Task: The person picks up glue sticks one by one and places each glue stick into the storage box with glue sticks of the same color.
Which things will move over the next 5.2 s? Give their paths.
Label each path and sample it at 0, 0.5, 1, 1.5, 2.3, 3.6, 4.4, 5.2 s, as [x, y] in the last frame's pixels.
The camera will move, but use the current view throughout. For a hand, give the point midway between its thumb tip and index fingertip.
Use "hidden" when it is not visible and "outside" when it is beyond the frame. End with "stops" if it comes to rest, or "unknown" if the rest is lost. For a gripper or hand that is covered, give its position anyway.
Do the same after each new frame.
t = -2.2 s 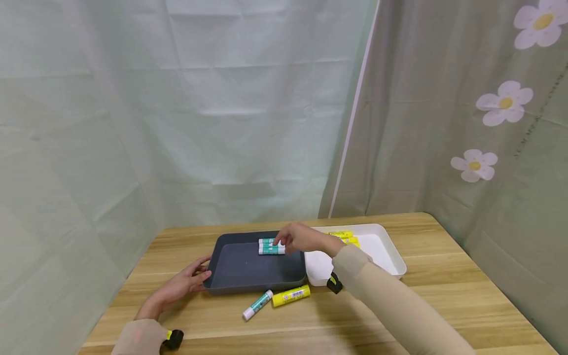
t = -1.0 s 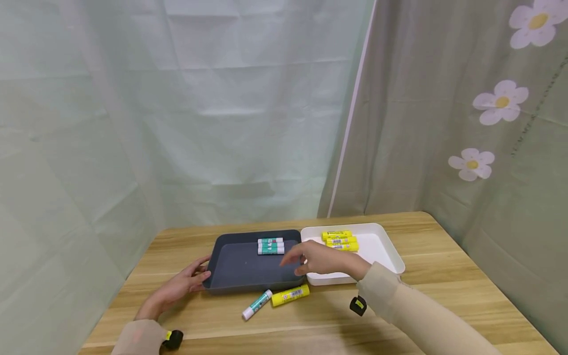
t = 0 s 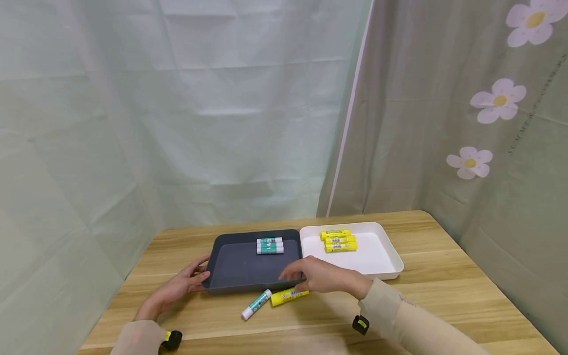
yellow glue stick: [289, 296] [289, 296] [289, 296] [290, 301] [291, 306] [313, 265] [337, 244] [339, 247]
right hand: [277, 288] [278, 290] [278, 300] [281, 304] [283, 307] [306, 267] [330, 248] [331, 250]

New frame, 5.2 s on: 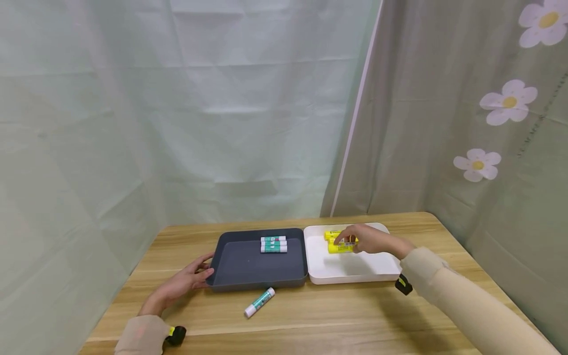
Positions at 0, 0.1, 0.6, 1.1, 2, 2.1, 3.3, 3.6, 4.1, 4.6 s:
right hand: [335, 250] [334, 250] [335, 253] [337, 252] [330, 245] [328, 246] [299, 257] [285, 269] [267, 289] [252, 302]

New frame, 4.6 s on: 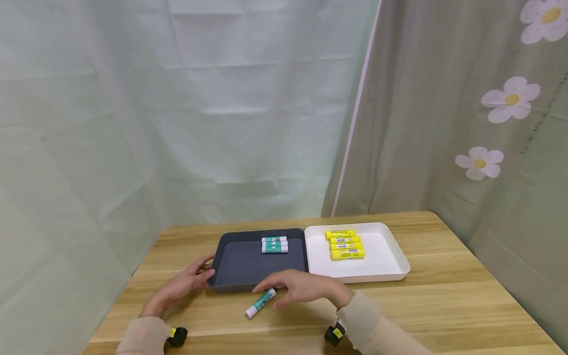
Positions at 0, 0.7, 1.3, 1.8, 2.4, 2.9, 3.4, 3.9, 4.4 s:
green and white glue stick: [261, 303] [260, 305] [263, 312] [264, 312] [268, 316] [271, 297] [276, 283] [280, 273] [282, 259]
right hand: [253, 303] [249, 315] [252, 317] [254, 316] [258, 318] [261, 301] [265, 287] [268, 277] [271, 261]

